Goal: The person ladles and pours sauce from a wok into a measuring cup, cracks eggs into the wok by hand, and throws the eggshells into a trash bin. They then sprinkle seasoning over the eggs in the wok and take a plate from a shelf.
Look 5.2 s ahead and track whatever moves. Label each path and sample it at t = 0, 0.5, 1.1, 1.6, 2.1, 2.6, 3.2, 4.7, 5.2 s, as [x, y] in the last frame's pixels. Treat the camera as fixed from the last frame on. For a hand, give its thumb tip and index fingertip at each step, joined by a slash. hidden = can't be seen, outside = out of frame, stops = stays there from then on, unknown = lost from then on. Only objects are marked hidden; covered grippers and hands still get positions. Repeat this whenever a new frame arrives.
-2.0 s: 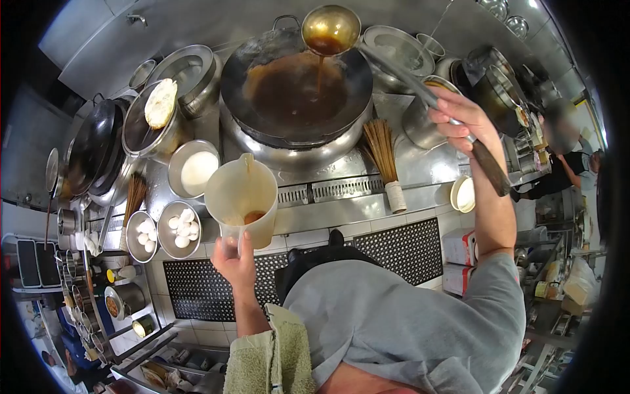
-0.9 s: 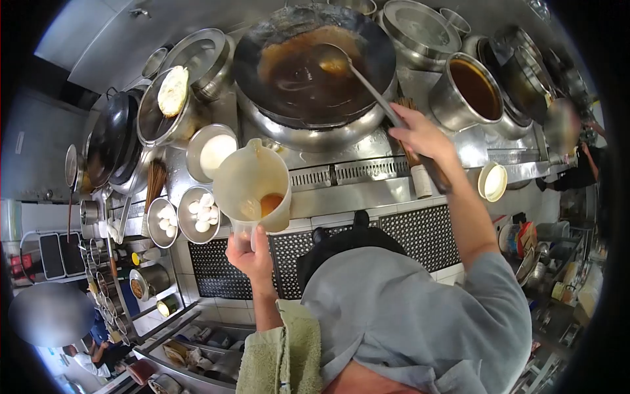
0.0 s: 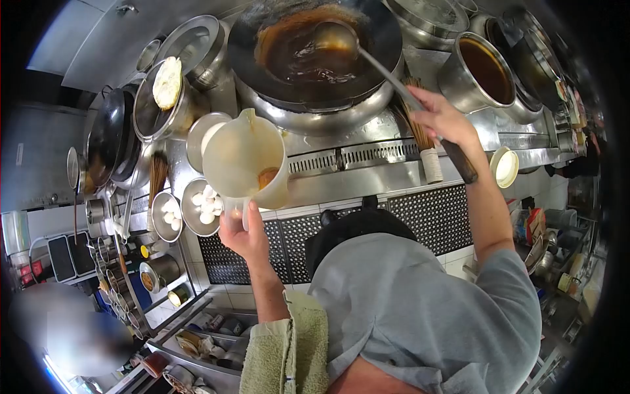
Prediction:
long metal ladle: [392, 81] [380, 95] [396, 72] [380, 68] [358, 61] [370, 78] [374, 80] [385, 76] [388, 60]
translucent plastic measuring cup: [247, 164] [240, 134] [237, 127] [253, 183] [253, 182] [253, 187] stops
left hand: [252, 205]/[245, 209] [243, 161]/[237, 175] [238, 157]/[233, 173] [257, 221]/[259, 227] [268, 220]/[266, 222] [267, 231]/[266, 230] [277, 245]/[241, 234] [291, 262]/[292, 264] [290, 257]/[289, 259]
right hand: [411, 117]/[400, 91] [404, 99]/[408, 106] [425, 90]/[429, 95] [414, 122]/[404, 84] [371, 80]/[369, 77] [392, 111]/[380, 88] [394, 110]/[386, 87] [403, 113]/[397, 85] [411, 102]/[406, 69]

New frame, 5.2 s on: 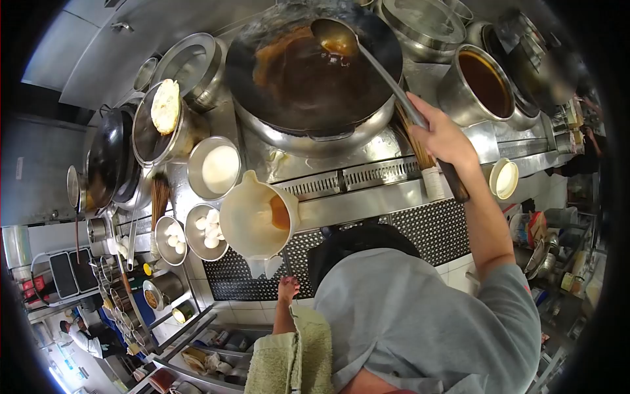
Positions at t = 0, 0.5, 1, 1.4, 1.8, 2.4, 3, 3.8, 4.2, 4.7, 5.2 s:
long metal ladle: [391, 84] [383, 109] [458, 39] [439, 44] [397, 111] [440, 44] [394, 128] [448, 91] [415, 137] [406, 117] [399, 90]
translucent plastic measuring cup: [258, 218] [258, 218] [258, 218] [258, 218] [258, 218] [258, 218] [257, 186] [272, 146] [278, 137] [276, 130] [261, 135]
left hand: [295, 276]/[293, 278] [287, 277]/[294, 277] [293, 276]/[294, 275] [290, 272]/[290, 272] [288, 279]/[291, 284] [273, 277]/[254, 265] [260, 215]/[255, 227] [270, 156]/[255, 168] [274, 145]/[260, 163] [272, 142]/[260, 161] [255, 144]/[247, 151]
right hand: [414, 128]/[409, 93] [408, 123]/[407, 124] [512, 77]/[483, 61] [471, 94]/[457, 57] [416, 127]/[404, 123] [481, 96]/[468, 64] [416, 135]/[421, 138] [501, 108]/[509, 129] [492, 213]/[447, 160] [469, 234]/[457, 163] [408, 130]/[404, 99]

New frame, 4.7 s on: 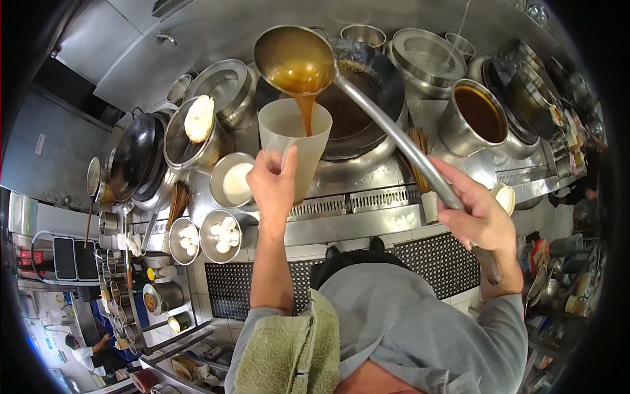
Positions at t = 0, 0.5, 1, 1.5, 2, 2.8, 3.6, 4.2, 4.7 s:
long metal ladle: [389, 128] [396, 118] [390, 129] [382, 143] [386, 126] [377, 131] [367, 151] [389, 115] [376, 138]
translucent plastic measuring cup: [295, 145] [283, 148] [282, 160] [292, 156] [286, 153] [277, 162] [289, 157] [279, 150] [275, 163]
left hand: [292, 150]/[281, 165] [279, 151]/[272, 157] [279, 151]/[269, 164] [291, 146]/[279, 155] [281, 146]/[272, 160] [271, 158]/[262, 169] [284, 152]/[274, 165] [271, 148]/[264, 159] [266, 160]/[260, 168]
right hand: [443, 215]/[430, 162] [403, 151]/[401, 126] [413, 133]/[418, 136] [419, 191]/[399, 157] [439, 154]/[411, 144] [405, 138]/[410, 141] [412, 223]/[399, 177] [395, 144]/[395, 124] [399, 141]/[401, 146]

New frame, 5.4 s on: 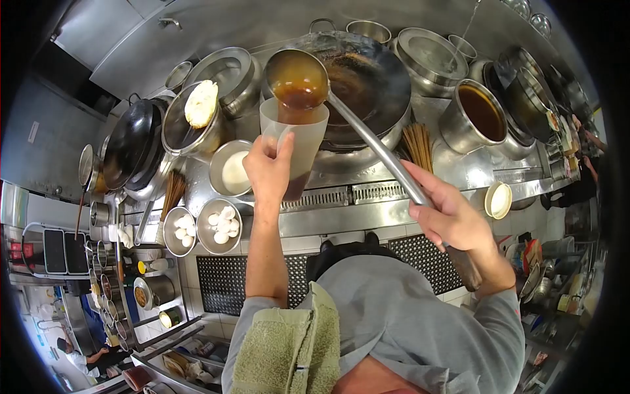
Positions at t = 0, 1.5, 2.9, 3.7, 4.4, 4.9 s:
long metal ladle: [374, 144] [390, 114] [373, 129] [386, 136] [388, 107] [385, 117]
translucent plastic measuring cup: [294, 144] [286, 143] [274, 145] [297, 138] [276, 128] [274, 146]
left hand: [290, 137]/[278, 153] [279, 138]/[268, 153] [263, 149]/[260, 154] [288, 133]/[277, 149] [266, 144]/[261, 148] [265, 152]/[262, 157]
right hand: [413, 212]/[401, 166] [447, 143]/[413, 133] [396, 130]/[400, 138] [433, 201]/[415, 158] [397, 132]/[396, 112] [418, 128]/[414, 129]

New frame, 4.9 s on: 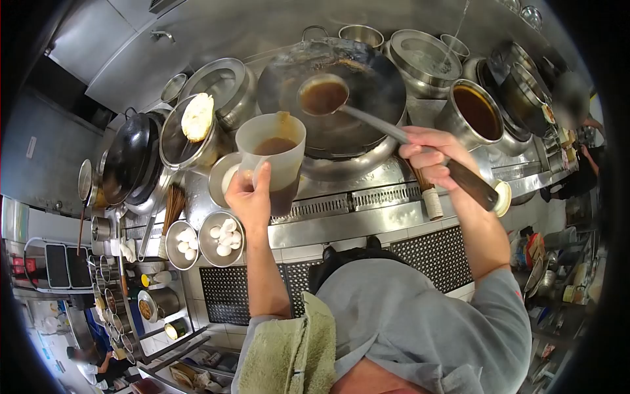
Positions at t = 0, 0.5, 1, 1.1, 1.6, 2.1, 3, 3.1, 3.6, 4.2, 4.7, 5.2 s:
long metal ladle: [382, 126] [359, 150] [370, 130] [381, 127] [383, 127] [376, 129] [372, 127] [369, 131] [390, 136] [413, 140] [452, 148] [454, 191]
translucent plastic measuring cup: [272, 159] [286, 154] [273, 150] [270, 160] [284, 184] [287, 190] stops
large black wok: [332, 98] [332, 98] [332, 98] [332, 98] [332, 98] [332, 98] [332, 98] [332, 98] [332, 98] [332, 97] [349, 70] [360, 76]
small white cloth: [128, 249] [128, 249] [128, 249] [128, 249] [128, 249] [128, 249] [111, 275] [107, 300] [356, 189] [345, 159] [357, 174] [344, 223]
left hand: [264, 166]/[261, 171] [277, 155]/[271, 170] [262, 174]/[260, 181] [259, 186]/[260, 195] [284, 215]/[284, 222] [146, 285]/[147, 284] [109, 278]/[111, 262] [105, 296]/[105, 281] [343, 172]/[358, 174] [340, 148]/[343, 147] [355, 161]/[357, 159] [347, 212]/[353, 208]
right hand: [415, 135]/[410, 136] [401, 223]/[390, 173] [419, 171]/[391, 155] [422, 154]/[398, 140] [412, 163]/[400, 134] [411, 166]/[399, 129] [407, 178]/[410, 151] [396, 180]/[402, 153] [398, 188]/[402, 165] [425, 193]/[421, 173] [458, 217]/[452, 194] [444, 293]/[455, 251]

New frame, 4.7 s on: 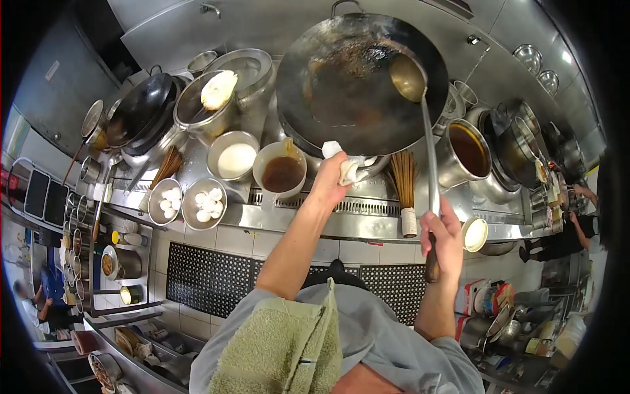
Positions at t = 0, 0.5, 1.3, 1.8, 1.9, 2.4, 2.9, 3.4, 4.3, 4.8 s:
long metal ladle: [431, 153] [424, 172] [412, 164] [419, 158] [421, 159] [422, 168] [421, 176] [403, 180] [446, 99] [450, 96]
large black wok: [361, 85] [370, 89] [364, 78] [368, 71] [369, 70] [371, 75] [370, 79] [343, 104] stops
small white cloth: [345, 165] [325, 201] [320, 206] [321, 202] [322, 201] [320, 205] [319, 207] [319, 195] [334, 156] [342, 222]
left hand: [346, 155]/[348, 154] [329, 194]/[335, 191] [324, 197]/[335, 187] [324, 194]/[337, 182] [326, 194]/[339, 183] [324, 197]/[339, 183] [325, 198]/[336, 191] [321, 185]/[325, 187] [324, 140]/[331, 144] [348, 231]/[334, 217]
right hand: [428, 213]/[426, 195] [407, 269]/[421, 236] [386, 286]/[409, 245] [385, 294]/[418, 247] [385, 294]/[419, 249] [385, 295]/[416, 250] [386, 289]/[415, 250] [398, 251]/[402, 227] [439, 112]/[439, 121] [464, 102]/[454, 101]

